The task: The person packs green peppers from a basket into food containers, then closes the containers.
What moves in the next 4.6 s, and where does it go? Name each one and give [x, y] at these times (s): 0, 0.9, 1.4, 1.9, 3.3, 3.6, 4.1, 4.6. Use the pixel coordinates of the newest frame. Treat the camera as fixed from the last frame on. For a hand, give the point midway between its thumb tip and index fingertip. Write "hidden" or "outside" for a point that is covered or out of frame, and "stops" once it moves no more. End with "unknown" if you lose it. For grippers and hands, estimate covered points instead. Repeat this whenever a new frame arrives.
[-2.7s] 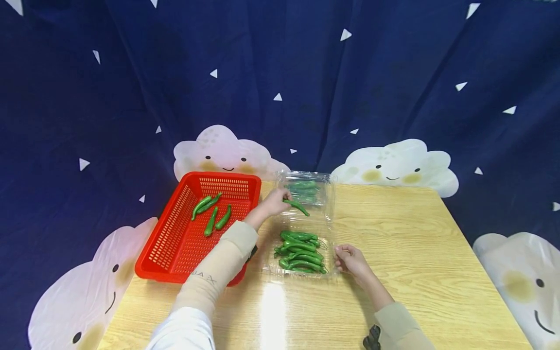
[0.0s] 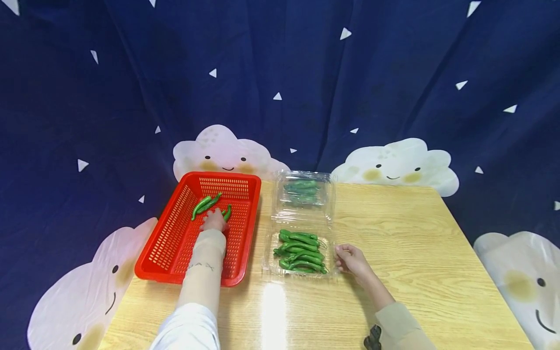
pair of green peppers: [224, 215] [249, 180] [307, 211] [313, 235] [304, 232] stops
left hand: [226, 218] [252, 183] [309, 214] [315, 235] [226, 198] [219, 208] [219, 209] [217, 213]

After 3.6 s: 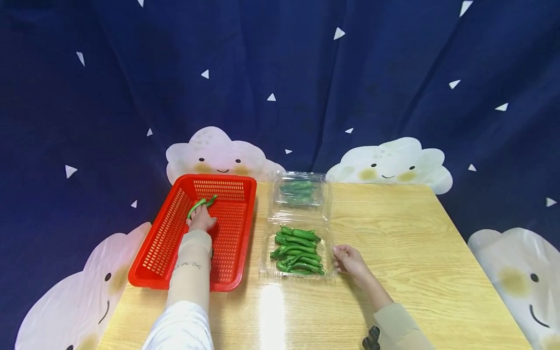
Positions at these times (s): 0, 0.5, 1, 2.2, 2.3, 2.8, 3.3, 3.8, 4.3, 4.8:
green pepper: [211, 202] [211, 202] [210, 208] [288, 200] [300, 208] [310, 247] [307, 251] hidden hidden hidden
left hand: [214, 210] [214, 211] [212, 215] [287, 204] [295, 213] [304, 247] [303, 253] [289, 210] [225, 192] [207, 208]

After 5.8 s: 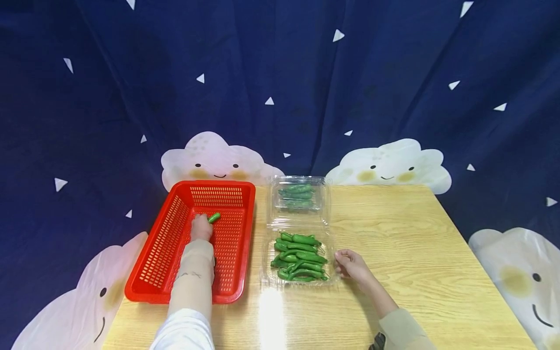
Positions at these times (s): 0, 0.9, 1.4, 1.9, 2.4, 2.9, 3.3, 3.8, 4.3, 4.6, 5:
green pepper: [213, 219] [297, 197] [307, 242] [304, 247] [298, 248] [298, 248] [298, 248] [298, 248] [298, 248] [298, 248] hidden
left hand: [210, 222] [296, 199] [301, 237] [297, 245] [296, 234] [270, 254] [265, 268] stops
right hand: [337, 254] [338, 254] [337, 254] [337, 254] [337, 253] [337, 253] [337, 252] [340, 197] [340, 188] [339, 216] [338, 250]

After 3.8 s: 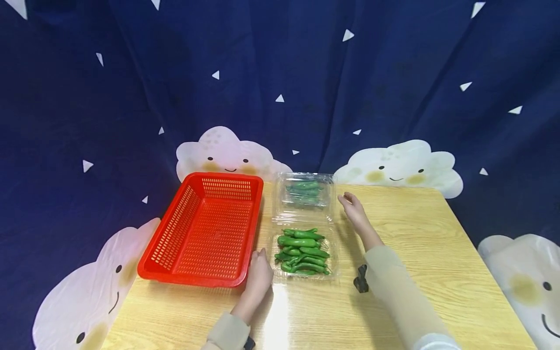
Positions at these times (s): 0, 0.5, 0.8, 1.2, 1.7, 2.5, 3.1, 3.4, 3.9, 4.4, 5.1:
clear plastic clamshell container: [303, 243] [302, 243] [304, 246] [303, 249] [303, 249] [304, 249] [304, 249] [303, 249] [303, 249] [304, 244] [306, 228]
left hand: [267, 256] [268, 255] [268, 254] [266, 256] [270, 261] [270, 261] [270, 262] [270, 261] [272, 254] [288, 253] [291, 234]
right hand: [345, 195] [345, 186] [343, 212] [341, 246] [341, 260] [343, 267] [342, 269] [343, 268] [343, 265] [331, 260] [331, 239]

